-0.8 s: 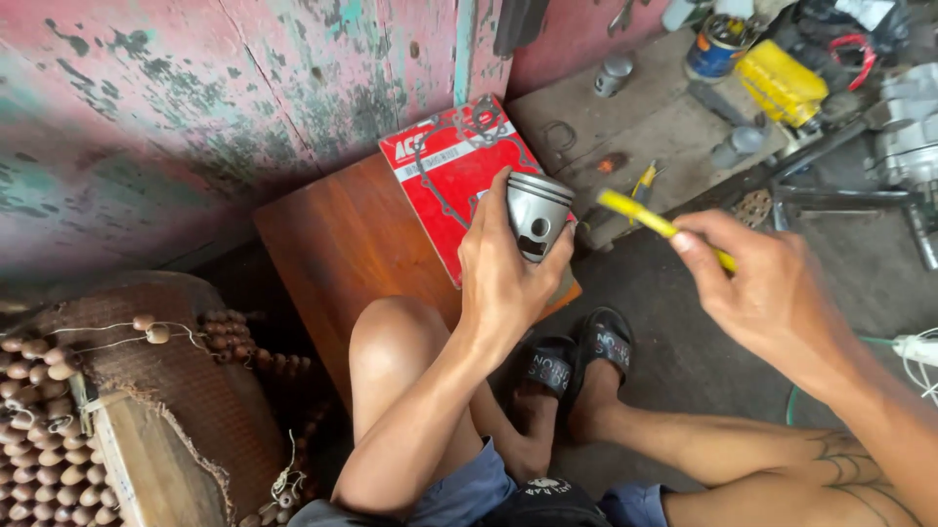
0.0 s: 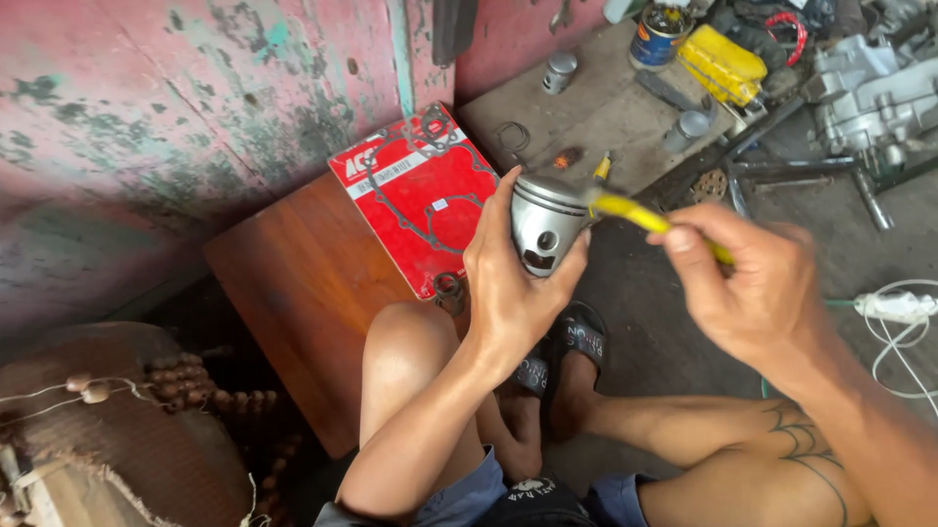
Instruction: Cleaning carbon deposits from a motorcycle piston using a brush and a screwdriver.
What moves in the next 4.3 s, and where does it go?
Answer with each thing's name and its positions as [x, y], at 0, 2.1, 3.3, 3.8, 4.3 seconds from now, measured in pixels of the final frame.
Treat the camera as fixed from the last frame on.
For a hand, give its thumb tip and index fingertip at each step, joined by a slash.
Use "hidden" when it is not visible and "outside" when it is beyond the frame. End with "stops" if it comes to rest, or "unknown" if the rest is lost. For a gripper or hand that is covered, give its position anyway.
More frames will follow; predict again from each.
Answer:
silver motorcycle piston: [547, 224] hidden hidden hidden [725, 310]
yellow-handled brush: [655, 222] [799, 248] outside [935, 361] [932, 304]
right hand: [674, 232]/[662, 237] [813, 257]/[812, 236] outside outside/[912, 367] outside

